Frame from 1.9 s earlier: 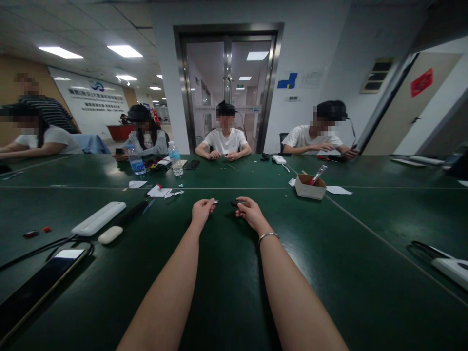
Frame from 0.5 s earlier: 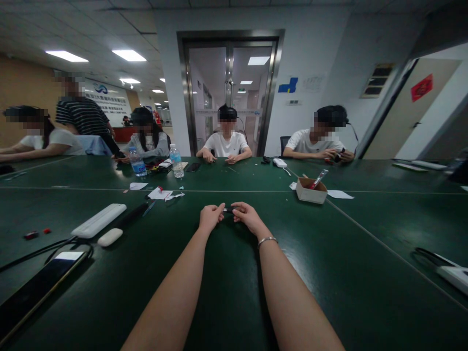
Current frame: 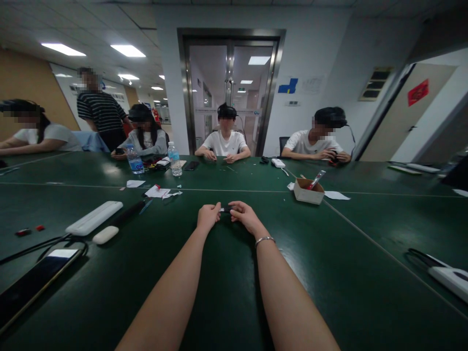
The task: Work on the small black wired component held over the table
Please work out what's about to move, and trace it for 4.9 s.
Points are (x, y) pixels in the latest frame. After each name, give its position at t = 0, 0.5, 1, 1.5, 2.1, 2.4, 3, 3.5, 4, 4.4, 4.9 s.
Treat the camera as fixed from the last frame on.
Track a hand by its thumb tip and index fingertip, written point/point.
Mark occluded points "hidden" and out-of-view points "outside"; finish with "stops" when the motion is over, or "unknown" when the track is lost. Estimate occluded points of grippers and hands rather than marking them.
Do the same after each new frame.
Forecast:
left hand: (220, 203)/(220, 215) (218, 204)/(219, 214) (222, 201)/(222, 215) (225, 206)/(224, 204) (224, 205)/(223, 208) (224, 207)/(224, 206) (224, 205)/(223, 208) (225, 206)/(224, 206) (224, 205)/(223, 206) (225, 206)/(224, 204) (223, 204)/(223, 207)

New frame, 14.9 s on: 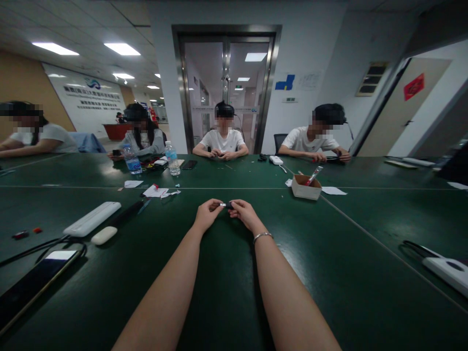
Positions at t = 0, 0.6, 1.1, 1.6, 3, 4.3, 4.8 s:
left hand: (224, 207)/(223, 205) (223, 205)/(222, 207) (222, 203)/(220, 212) (220, 202)/(219, 214) (221, 204)/(221, 208) (221, 204)/(222, 203) (221, 205)/(221, 202)

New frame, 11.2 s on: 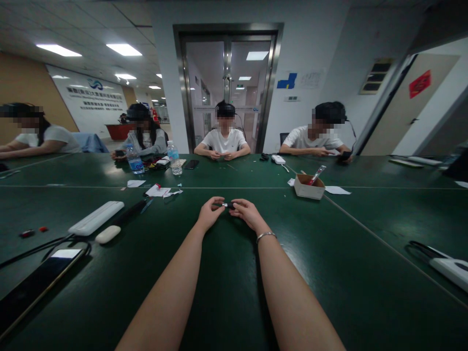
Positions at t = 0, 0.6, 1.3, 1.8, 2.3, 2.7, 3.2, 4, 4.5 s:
left hand: (224, 207)/(224, 200) (224, 204)/(224, 205) (225, 204)/(224, 204) (224, 205)/(224, 204) (225, 206)/(224, 205) (225, 204)/(224, 204) (222, 202)/(222, 206) (221, 201)/(220, 210) (220, 200)/(218, 214)

